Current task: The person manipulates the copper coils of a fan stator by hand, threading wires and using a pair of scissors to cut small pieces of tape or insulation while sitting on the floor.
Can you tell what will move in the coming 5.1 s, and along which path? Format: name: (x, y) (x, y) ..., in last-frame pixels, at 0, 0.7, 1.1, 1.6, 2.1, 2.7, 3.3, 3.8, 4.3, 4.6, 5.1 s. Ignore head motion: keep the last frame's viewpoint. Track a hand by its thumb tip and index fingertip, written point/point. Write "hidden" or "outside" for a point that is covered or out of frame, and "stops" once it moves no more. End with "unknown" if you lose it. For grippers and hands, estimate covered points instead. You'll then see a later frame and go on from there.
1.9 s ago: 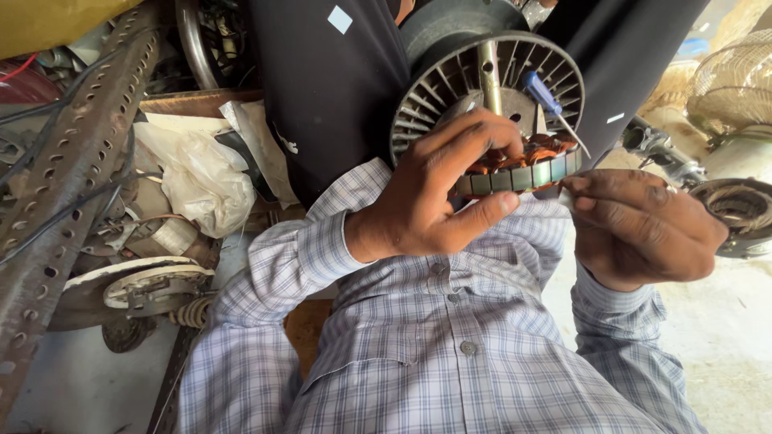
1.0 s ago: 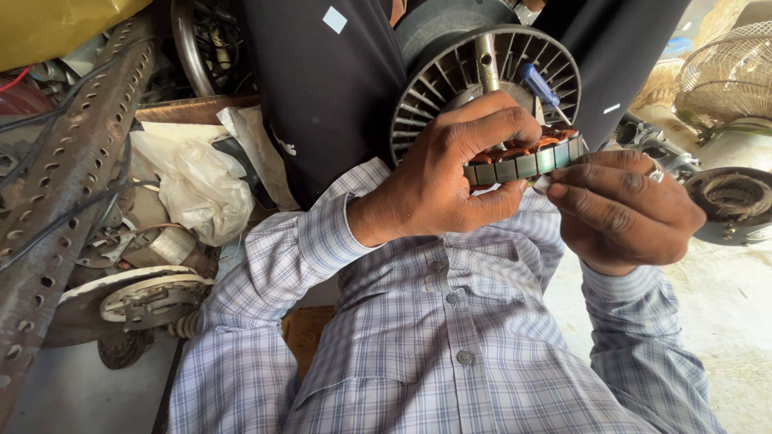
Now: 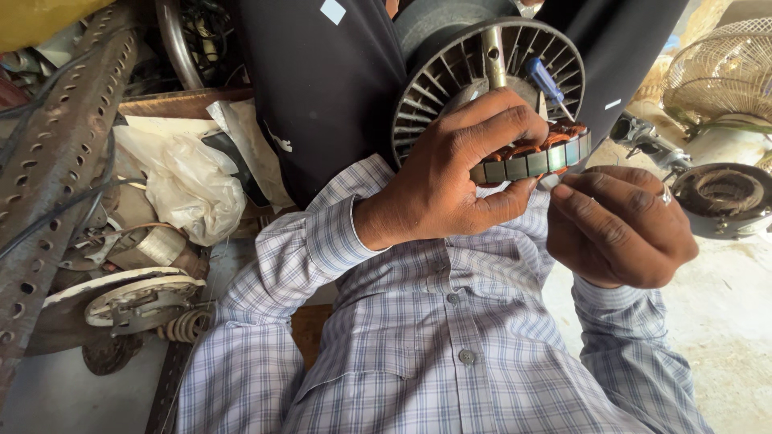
fan stator with copper coils and steel shaft: (526, 154) (515, 143) (509, 142) (510, 136) (510, 131) (510, 130) (508, 132) (510, 132) stops
small white insulation piece: (549, 182) (539, 171) (540, 170) (537, 164) (542, 170) (541, 174) (543, 175) (554, 175) (557, 180) (548, 183) (550, 175)
left hand: (534, 177)/(544, 138) (530, 176)/(533, 129) (527, 174)/(528, 119) (526, 172)/(526, 126) (525, 175)/(529, 122) (526, 180)/(526, 123) (523, 178)/(524, 122) (518, 172)/(519, 129) (524, 173)/(524, 132) (525, 170)/(525, 133) (524, 172)/(526, 126)
right hand: (559, 179)/(568, 191) (548, 186)/(535, 175) (551, 181)/(539, 178) (549, 162)/(537, 168) (553, 180)/(542, 174) (552, 195)/(535, 178) (548, 180)/(547, 184) (559, 169)/(579, 172) (565, 172)/(574, 180) (556, 175)/(565, 181) (557, 179)/(557, 180)

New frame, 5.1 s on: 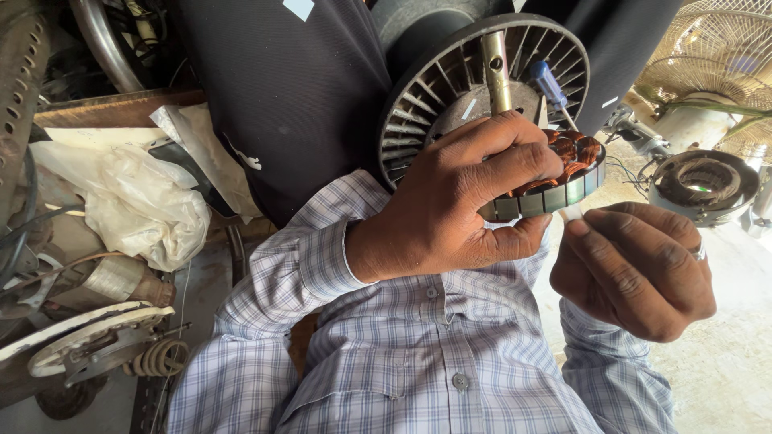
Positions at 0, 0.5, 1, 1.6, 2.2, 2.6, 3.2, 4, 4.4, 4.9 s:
fan stator with copper coils and steel shaft: (539, 175) (536, 174) (535, 173) (533, 172) (533, 172) (532, 175) (537, 195) (542, 200) (542, 201) (535, 205)
small white insulation piece: (571, 213) (566, 213) (567, 211) (565, 209) (565, 208) (560, 211) (566, 215) (564, 217) (565, 220) (547, 221)
left hand: (548, 218)/(556, 171) (548, 219)/(559, 167) (549, 216)/(555, 171) (554, 220)/(560, 168) (552, 217)/(552, 175) (551, 216)/(559, 172) (547, 224)/(547, 188) (547, 228)/(556, 199) (546, 228)/(546, 193) (538, 231)/(542, 196)
right hand: (577, 216)/(580, 222) (576, 215)/(573, 224) (576, 217)/(575, 224) (574, 221)/(570, 221) (582, 217)/(571, 221) (553, 204)/(574, 226) (558, 210)/(585, 225) (577, 219)/(575, 229) (568, 224)/(575, 232) (569, 208)/(567, 211)

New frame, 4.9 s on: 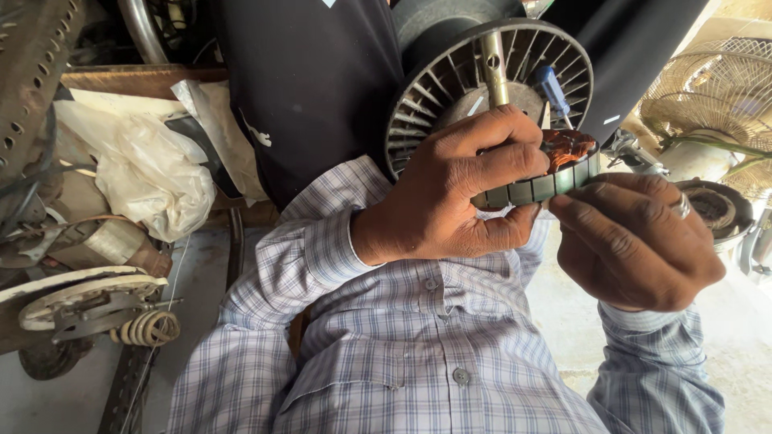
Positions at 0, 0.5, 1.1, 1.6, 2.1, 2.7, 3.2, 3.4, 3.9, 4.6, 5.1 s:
fan stator with copper coils and steel shaft: (534, 169) (521, 171) (504, 148) (508, 159) (508, 184) (519, 191) (569, 152) (612, 91) (556, 78) stops
left hand: (537, 208)/(542, 174) (542, 220)/(523, 164) (533, 195)/(525, 162) (547, 209)/(528, 164) (545, 219)/(523, 178) (549, 219)/(525, 186) (687, 229)/(680, 181) (768, 201)/outside unknown
right hand: (567, 193)/(566, 193) (559, 208)/(574, 200) (549, 219)/(618, 195) (553, 208)/(564, 178) (538, 226)/(549, 184) (552, 229)/(557, 182) (729, 222)/(712, 162) (744, 152)/(739, 114) (757, 116)/(735, 81) (745, 108)/(698, 89) (738, 147)/(747, 127)

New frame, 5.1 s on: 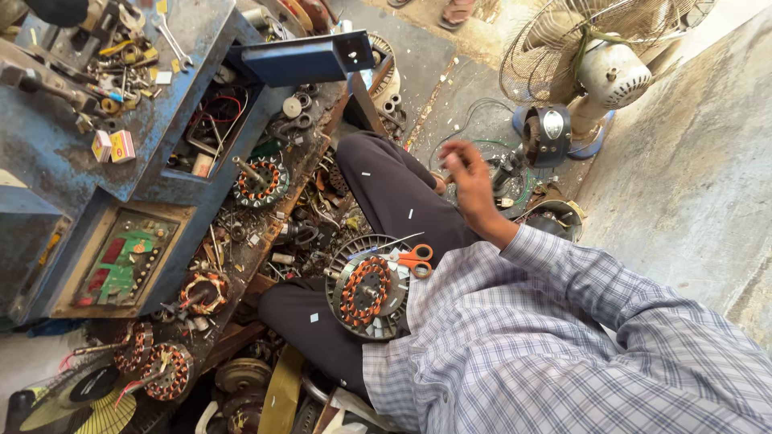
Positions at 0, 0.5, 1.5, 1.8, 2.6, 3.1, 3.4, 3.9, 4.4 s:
small white insulation piece: hidden hidden hidden (404, 324) (408, 311) (412, 311) (408, 315) (403, 313) (407, 307)
left hand: (345, 236)/(329, 227) (336, 257)/(322, 250) (372, 330)/(368, 333) (394, 328)/(393, 328) (399, 320)/(402, 314) (408, 316)/(410, 314) (397, 324)/(403, 318) (400, 314)/(404, 313) (400, 312)/(402, 312)
right hand: (451, 153)/(445, 146) (487, 127)/(490, 119) (411, 261)/(405, 251) (413, 311)/(399, 305) (412, 296)/(407, 294) (411, 303)/(416, 300) (412, 313)/(406, 307) (407, 309)/(401, 303) (409, 304)/(407, 297)

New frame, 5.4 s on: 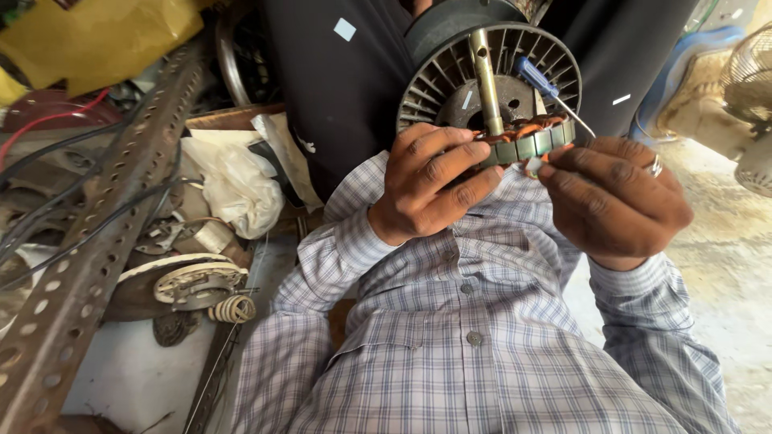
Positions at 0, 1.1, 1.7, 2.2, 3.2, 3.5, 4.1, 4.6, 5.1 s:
fan stator with copper coils and steel shaft: (504, 145) (504, 138) (504, 133) (503, 129) (497, 131) (496, 131) (487, 140) (477, 142) (472, 137)
small white insulation piece: (533, 166) (511, 156) (513, 149) (509, 145) (506, 147) (505, 148) (499, 155) (488, 161) (487, 164)
left hand: (498, 178)/(503, 174) (499, 177)/(513, 164) (495, 172)/(514, 157) (491, 166)/(513, 151) (504, 143)/(504, 90) (503, 151)/(508, 106) (494, 151)/(498, 106) (480, 157)/(481, 97) (482, 157)/(480, 96)
right hand: (543, 155)/(548, 162) (520, 150)/(524, 154) (523, 142)/(519, 145) (517, 142)/(506, 141) (508, 149)/(509, 149) (513, 149)/(507, 143) (506, 161)/(496, 157) (492, 171)/(490, 159) (512, 161)/(493, 150)

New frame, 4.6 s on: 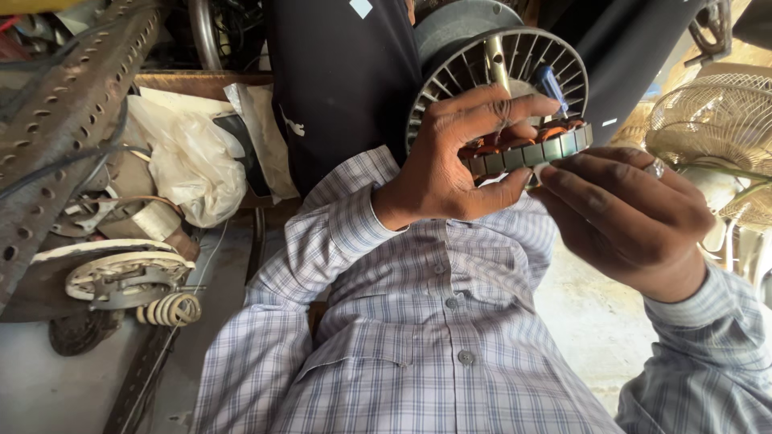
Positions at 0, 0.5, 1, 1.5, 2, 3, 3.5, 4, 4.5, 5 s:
fan stator with copper coils and steel shaft: (526, 147) (525, 141) (520, 153) (496, 142) (490, 136) (571, 137) stops
small white insulation piece: hidden hidden hidden hidden hidden hidden (453, 152) (472, 169) (508, 220) (543, 256)
left hand: (525, 163)/(553, 100) (530, 164)/(557, 99) (534, 191)/(532, 111) (524, 189)/(515, 146) (511, 162)/(499, 114) (453, 146)/(439, 138) (444, 158)/(441, 151) (466, 173)/(461, 168) (516, 232)/(505, 222) (556, 265)/(540, 268)
right hand: (539, 181)/(546, 168) (561, 173)/(549, 159) (545, 186)/(564, 159) (534, 188)/(552, 169) (548, 176)/(601, 134) (593, 221)/(604, 217) (502, 196)/(513, 182) (491, 176)/(501, 170) (517, 219)/(516, 211) (545, 259)/(543, 246)

